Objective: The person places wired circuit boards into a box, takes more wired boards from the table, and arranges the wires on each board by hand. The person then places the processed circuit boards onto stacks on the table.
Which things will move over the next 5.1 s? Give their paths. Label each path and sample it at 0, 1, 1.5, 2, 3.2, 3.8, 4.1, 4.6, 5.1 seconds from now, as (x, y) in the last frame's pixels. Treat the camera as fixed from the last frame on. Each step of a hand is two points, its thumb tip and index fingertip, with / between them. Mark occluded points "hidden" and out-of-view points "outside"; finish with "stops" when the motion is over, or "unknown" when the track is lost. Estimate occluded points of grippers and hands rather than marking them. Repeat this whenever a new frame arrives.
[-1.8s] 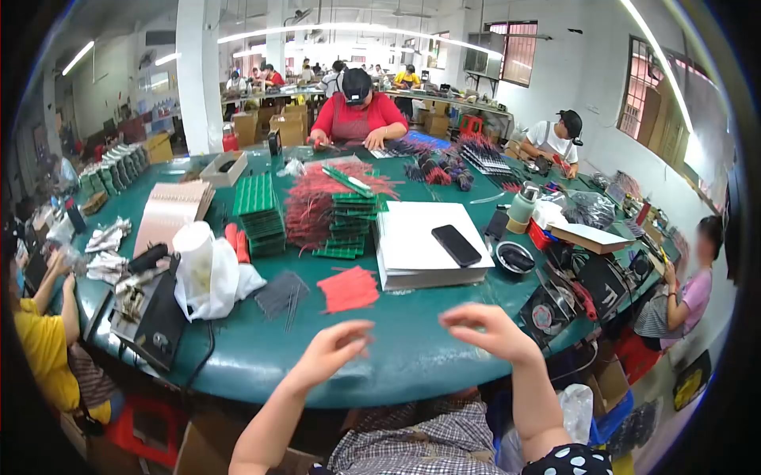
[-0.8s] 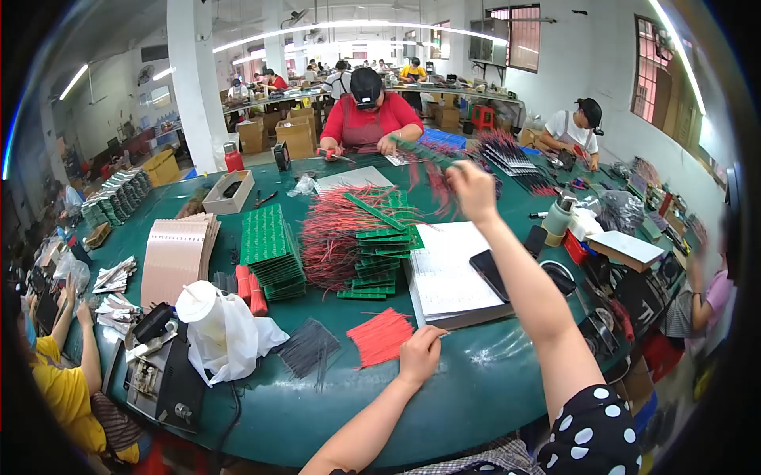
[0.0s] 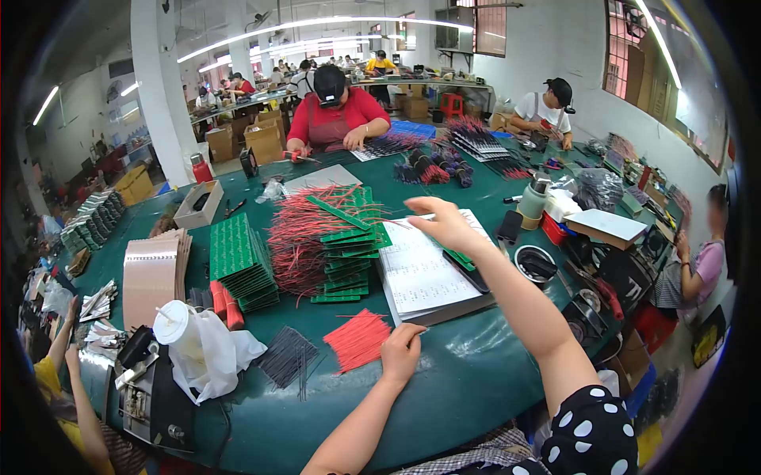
green circuit board panel with red wires: (347, 215) (347, 215) (342, 202) (433, 329) (438, 358) (443, 358) (443, 359) (443, 362) (419, 348)
left hand: (414, 333)/(421, 328) (409, 331)/(416, 327) (407, 330)/(414, 325) (397, 343)/(410, 332) (439, 371)/(439, 359) (440, 369)/(441, 361) (440, 371)/(440, 363) (442, 365)/(436, 350) (416, 352)/(410, 341)
right hand: (410, 229)/(409, 208) (401, 222)/(403, 212) (344, 192)/(359, 189) (454, 309)/(451, 316) (445, 313)/(439, 324) (456, 307)/(438, 322) (457, 307)/(437, 321) (445, 312)/(446, 324) (435, 323)/(435, 335)

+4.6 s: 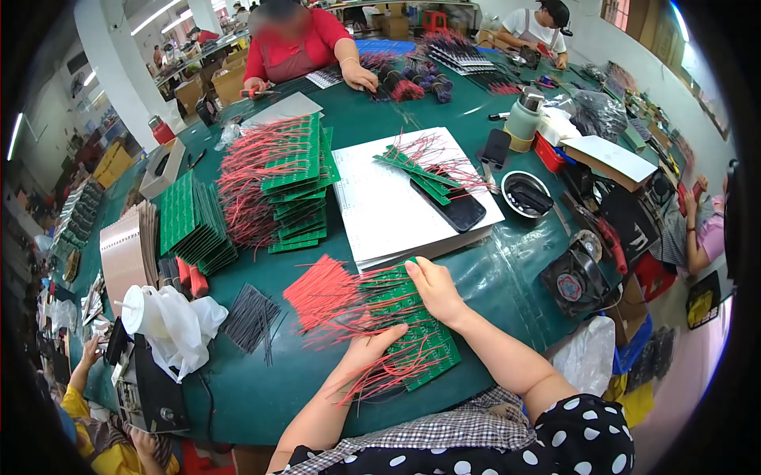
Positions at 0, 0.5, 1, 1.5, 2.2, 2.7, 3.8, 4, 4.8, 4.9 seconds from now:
green circuit board panel with red wires: (408, 324) (379, 307) (374, 305) (380, 305) (367, 305) (356, 294) (398, 323) (405, 332) stops
narrow green wired circuit strip: hidden hidden hidden hidden (410, 269) (464, 167) (423, 165) stops
left hand: (407, 329)/(401, 308) (374, 313)/(370, 297) (380, 319)/(374, 299) (385, 322)/(383, 299) (352, 308)/(360, 295) (352, 307)/(358, 296) (374, 312)/(375, 299) (391, 318)/(391, 304) (366, 319)/(373, 294) (377, 322)/(380, 295)
right hand: (409, 262)/(412, 275) (397, 275)/(401, 288) (390, 280)/(400, 293) (395, 278)/(380, 298) (418, 260)/(416, 284) (469, 158)/(462, 170) (400, 271)/(397, 281) (402, 272)/(400, 287) (402, 272)/(391, 290) (400, 274)/(394, 292)

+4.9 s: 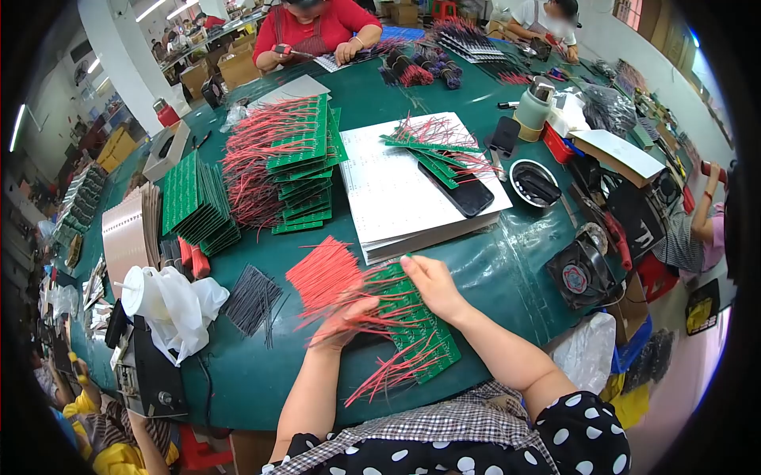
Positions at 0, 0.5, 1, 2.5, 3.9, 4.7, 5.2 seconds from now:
green circuit board panel with red wires: (414, 321) (410, 333) (397, 330) (407, 327) (396, 313) (380, 287) (367, 274)
narrow green wired circuit strip: hidden hidden (435, 317) (412, 151) stops
narrow green wired circuit strip: hidden hidden hidden hidden hidden (401, 270) (450, 150)
left hand: (381, 305)/(385, 278) (390, 314)/(391, 288) (373, 302)/(378, 280) (386, 302)/(387, 288) (371, 290)/(371, 281) (398, 311)/(406, 302) (379, 299)/(383, 292)
right hand: (406, 257)/(400, 275) (401, 267)/(384, 289) (405, 250)/(405, 280) (390, 268)/(393, 279) (393, 266)/(382, 285) (402, 261)/(390, 284) (445, 137)/(442, 158)

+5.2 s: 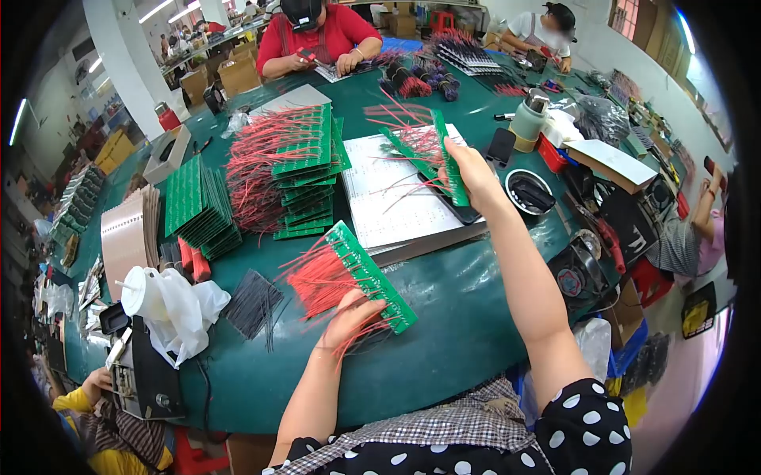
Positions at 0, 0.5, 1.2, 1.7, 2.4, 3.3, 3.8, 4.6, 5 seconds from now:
green circuit board panel with red wires: (370, 278) (382, 282) (379, 281) (415, 320) (413, 334) (384, 269) (379, 268) (378, 260) (447, 98)
left hand: (381, 302)/(385, 295) (399, 311)/(402, 308) (396, 310)/(399, 306) (388, 300)/(391, 287) (395, 309)/(392, 297) (401, 309)/(401, 289) (398, 310)/(402, 293) (405, 312)/(396, 279) (395, 299)/(394, 273)
right hand: (446, 147)/(442, 167) (454, 178)/(434, 173) (386, 199)/(392, 191) (392, 273)/(401, 282) (390, 277)/(386, 293) (399, 267)/(404, 279) (397, 269)/(398, 288) (398, 278)/(389, 265) (473, 94)/(463, 92)

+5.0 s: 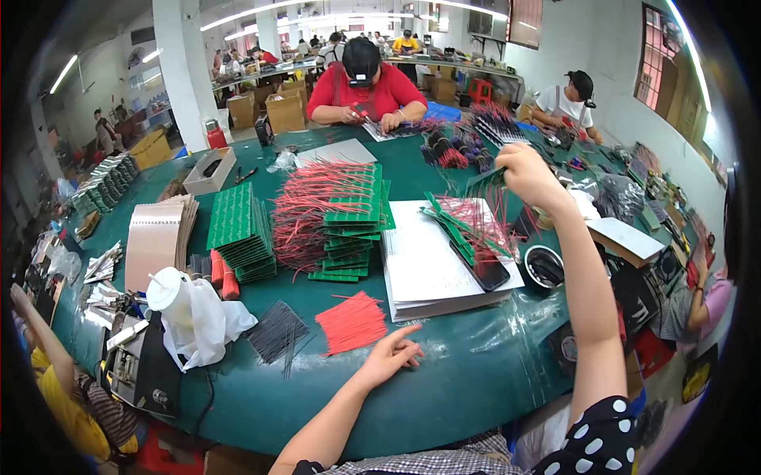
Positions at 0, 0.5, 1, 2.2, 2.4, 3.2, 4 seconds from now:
green circuit board panel with red wires: (354, 195) (354, 194) (357, 194) (428, 361) (427, 362) (407, 353) (420, 359)
narrow green wired circuit strip: hidden hidden hidden hidden hidden (514, 229) (440, 254)
left hand: (417, 347)/(419, 325) (409, 344)/(413, 329) (378, 323)/(390, 313) (420, 357)/(421, 346) (419, 357)/(421, 348) (393, 344)/(397, 337) (416, 353)/(417, 344)
right hand: (509, 178)/(501, 175) (367, 198)/(389, 201) (380, 199)/(381, 202) (446, 317)/(424, 333) (445, 317)/(420, 332) (517, 193)/(509, 196) (427, 324)/(429, 334)

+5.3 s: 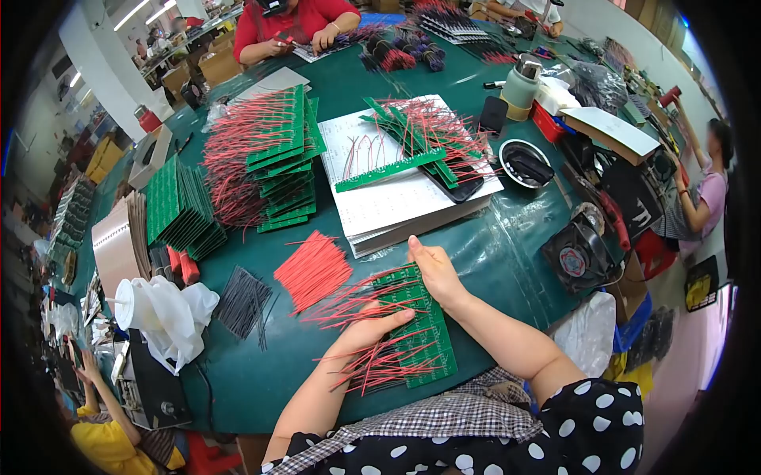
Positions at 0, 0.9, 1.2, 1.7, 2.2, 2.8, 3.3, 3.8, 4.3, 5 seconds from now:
green circuit board panel with red wires: (413, 323) (397, 306) (399, 306) (396, 308) (425, 351) (431, 370) (431, 388) (436, 396) (440, 371) (428, 377)
left hand: (411, 312)/(416, 301) (391, 299)/(392, 284) (393, 301)/(391, 283) (387, 296)/(385, 278) (427, 345)/(426, 328) (426, 369)/(423, 347) (414, 346)/(413, 347) (427, 357)/(427, 355) (382, 368)/(401, 354) (424, 379)/(428, 361)
right hand: (414, 237)/(419, 271) (392, 263)/(392, 282) (398, 258)/(383, 284) (397, 254)/(377, 278) (430, 295)/(427, 307) (439, 308)/(427, 329) (429, 323)/(427, 336) (443, 333)/(420, 350) (457, 344)/(444, 355) (447, 349)/(428, 363)

